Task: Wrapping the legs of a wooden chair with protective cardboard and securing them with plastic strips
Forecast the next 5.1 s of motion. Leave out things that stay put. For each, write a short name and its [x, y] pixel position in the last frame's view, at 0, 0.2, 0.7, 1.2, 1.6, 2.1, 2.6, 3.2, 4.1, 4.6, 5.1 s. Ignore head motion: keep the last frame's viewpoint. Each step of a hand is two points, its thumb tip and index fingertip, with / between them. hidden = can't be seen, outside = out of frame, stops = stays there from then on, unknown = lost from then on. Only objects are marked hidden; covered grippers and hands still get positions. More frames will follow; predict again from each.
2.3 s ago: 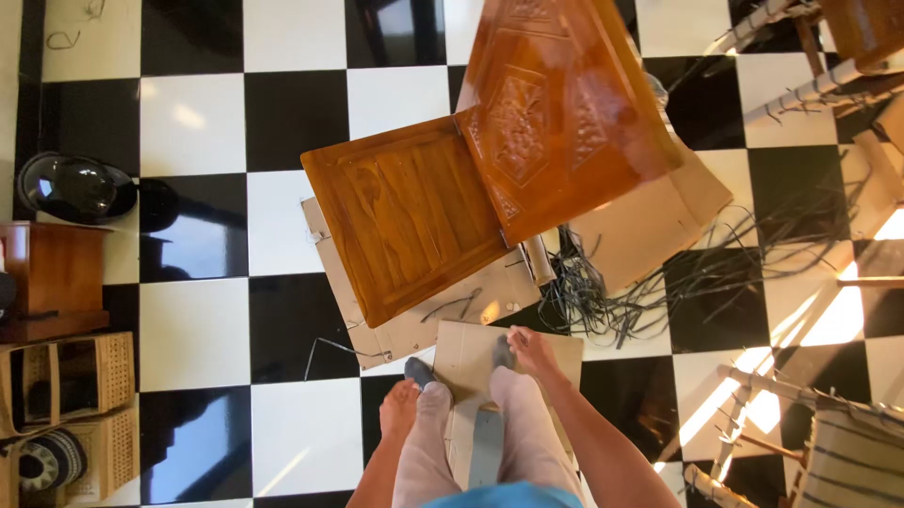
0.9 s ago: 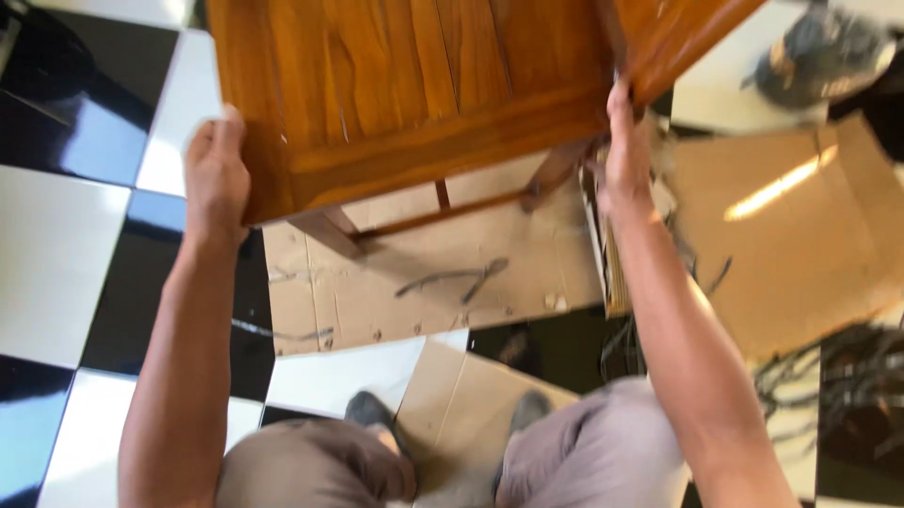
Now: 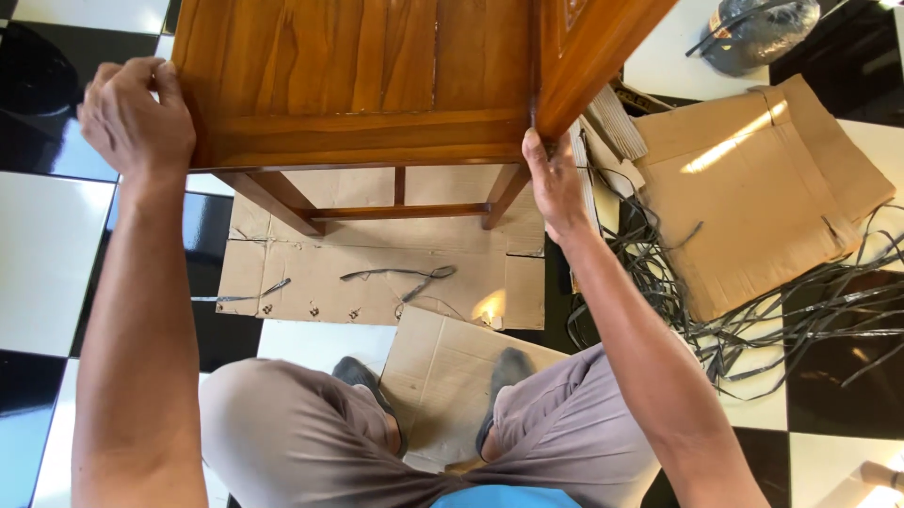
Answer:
folded pale cardboard sleeve: [583, 183] [583, 183] [583, 183] [583, 183] [583, 183] [583, 183] [583, 183] [595, 172] [637, 195] [628, 223] [590, 190]
black plastic strip: [405, 274] [405, 274] [405, 274] [405, 274] [540, 257] [564, 232] hidden hidden hidden [518, 340] hidden
left hand: [163, 64]/[162, 71] [244, 82]/[250, 74] [439, 263]/[439, 258] [434, 290]/[432, 274] [510, 259]/[517, 251] [493, 220]/[499, 219] [529, 247]/[533, 235] [521, 250]/[523, 239] [532, 257]/[533, 245] [551, 255]/[550, 235] [513, 258]/[510, 245]
right hand: [528, 139]/[533, 113] [526, 145]/[533, 107] [524, 206]/[530, 201] [528, 258]/[529, 241] [519, 260]/[516, 243] [568, 226]/[560, 224] [586, 267]/[594, 270] [564, 266]/[573, 275] [610, 245]/[604, 262] [538, 288]/[533, 292] [575, 196]/[573, 186]

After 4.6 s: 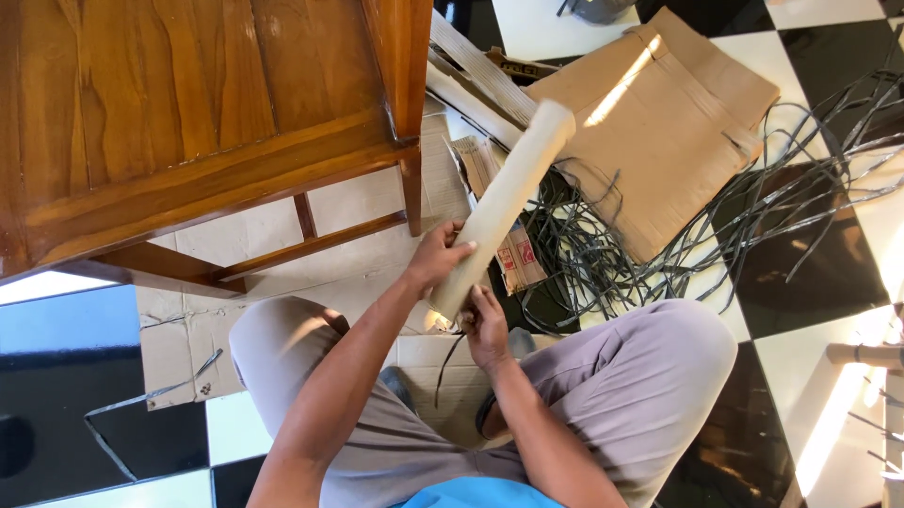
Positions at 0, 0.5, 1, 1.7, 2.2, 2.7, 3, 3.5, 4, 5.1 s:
folded pale cardboard sleeve: [503, 209] [455, 189] [415, 200] [416, 194] [417, 189] [421, 186] [421, 184] [415, 188] [410, 203] [417, 181]
black plastic strip: [448, 356] hidden hidden hidden hidden [434, 162] [429, 164] [400, 180] [398, 183] [402, 198]
left hand: [474, 251]/[470, 230] [442, 264]/[437, 252] [425, 239]/[400, 206] [431, 227]/[405, 184] [445, 190]/[413, 173] [441, 185]/[416, 172] [446, 190]/[420, 168] [437, 207]/[418, 171] [392, 186]/[397, 182] [411, 209]/[411, 212]
right hand: [476, 286]/[472, 291] [462, 191]/[466, 178] [414, 211]/[438, 172] [419, 217]/[428, 184] [435, 231]/[454, 225] [458, 168]/[447, 152] [439, 165]/[433, 157] [395, 193]/[422, 165] [400, 199]/[411, 158] [418, 198]/[428, 192]

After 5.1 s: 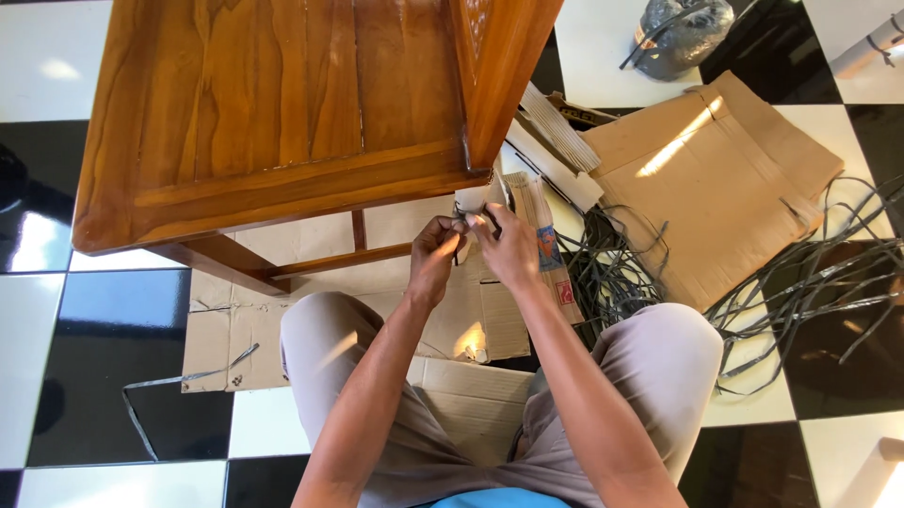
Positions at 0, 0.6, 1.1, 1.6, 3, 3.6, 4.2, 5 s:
black plastic strip: [462, 217] [470, 217] [470, 226] [468, 228] [459, 225] [480, 207] stops
left hand: [460, 228]/[460, 230] [472, 227]/[473, 232] [474, 238]/[473, 233] [471, 232]/[463, 221] [449, 209]/[462, 221] [459, 217]/[461, 218] [467, 228]/[467, 215] [460, 216]/[459, 233]
right hand: [470, 218]/[478, 213] [473, 251]/[466, 251] [475, 217]/[476, 212] [478, 221]/[474, 222] [473, 221]/[471, 222] [470, 213]/[477, 209] [471, 224]/[470, 220] [491, 216]/[489, 214]

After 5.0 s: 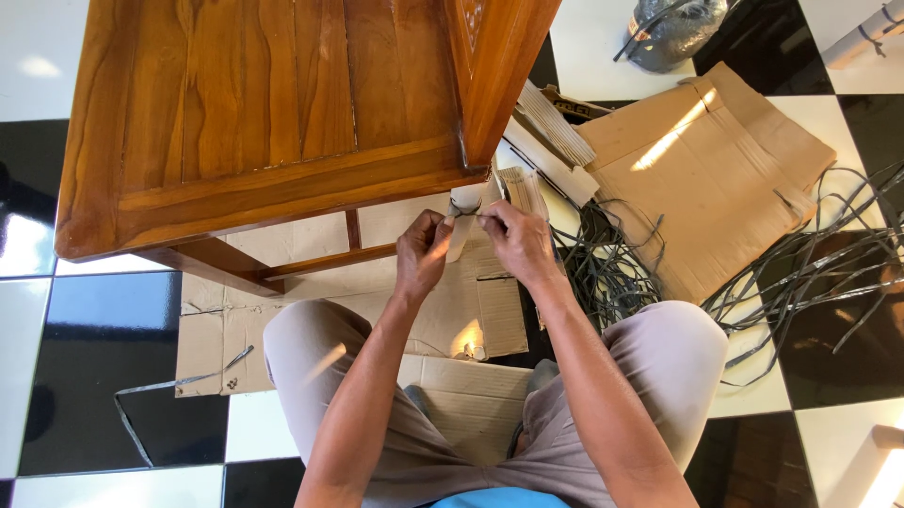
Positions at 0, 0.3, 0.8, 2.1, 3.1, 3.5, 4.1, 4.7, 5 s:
left hand: [451, 221]/[449, 239] [446, 229]/[441, 242] [457, 252]/[448, 265] [470, 218]/[465, 232] [467, 234]/[466, 232] [465, 238]/[463, 234] [461, 220]/[458, 220] [463, 213]/[465, 215] [462, 215]/[463, 213]
right hand: [482, 220]/[481, 218] [493, 208]/[492, 207] [482, 208]/[483, 206] [472, 227]/[469, 232] [475, 231]/[473, 224] [471, 235]/[462, 228] [470, 239]/[472, 234] [462, 244]/[462, 248] [454, 257]/[455, 258]

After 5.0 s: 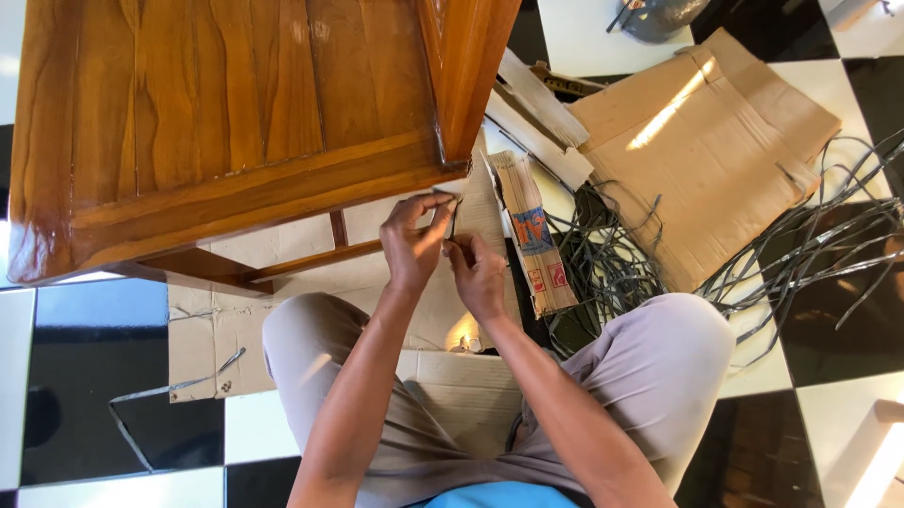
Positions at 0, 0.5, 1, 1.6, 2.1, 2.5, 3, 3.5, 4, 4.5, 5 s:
black plastic strip: [453, 214] [457, 186] stops
black plastic strip: hidden hidden hidden hidden hidden [602, 281] [539, 267] [482, 250] [536, 201] [480, 169] [433, 184]
left hand: [450, 202]/[450, 200] [454, 225]/[449, 224] [469, 247]/[465, 245] [504, 302]/[504, 294] [503, 311]/[502, 302] [513, 303]/[513, 294] [535, 258]/[538, 257] [501, 260]/[504, 251] [444, 217]/[418, 184] [443, 218]/[431, 201] [430, 200]/[429, 200]
right hand: [445, 246]/[446, 247] [449, 252]/[446, 250] [498, 274]/[497, 272] [563, 309]/[569, 303] [550, 332]/[543, 317] [611, 262]/[614, 253] [545, 280]/[544, 268] [505, 267]/[501, 264] [544, 218]/[542, 228] [470, 173]/[469, 170] [468, 177]/[466, 170]

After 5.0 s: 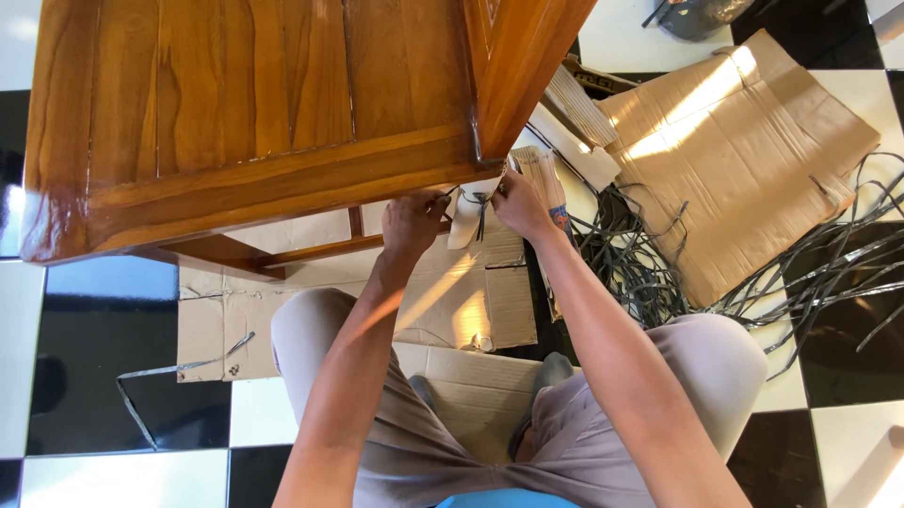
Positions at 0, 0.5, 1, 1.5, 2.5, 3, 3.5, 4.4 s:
black plastic strip: [452, 192] [453, 203] [460, 233] [470, 250] [467, 231] [469, 232] [466, 233] [467, 222]
left hand: [447, 209]/[446, 208] [449, 232]/[450, 227] [461, 238]/[458, 241] [478, 241]/[470, 242] [473, 252]/[469, 242] [467, 243]/[464, 243] [453, 225]/[466, 234] [464, 233]/[465, 228]
right hand: [488, 188]/[487, 180] [490, 225]/[485, 227] [478, 247]/[476, 251] [476, 255]/[468, 254] [471, 232]/[472, 228] [483, 237]/[472, 234] [478, 238]/[474, 239] [477, 236]/[470, 230]

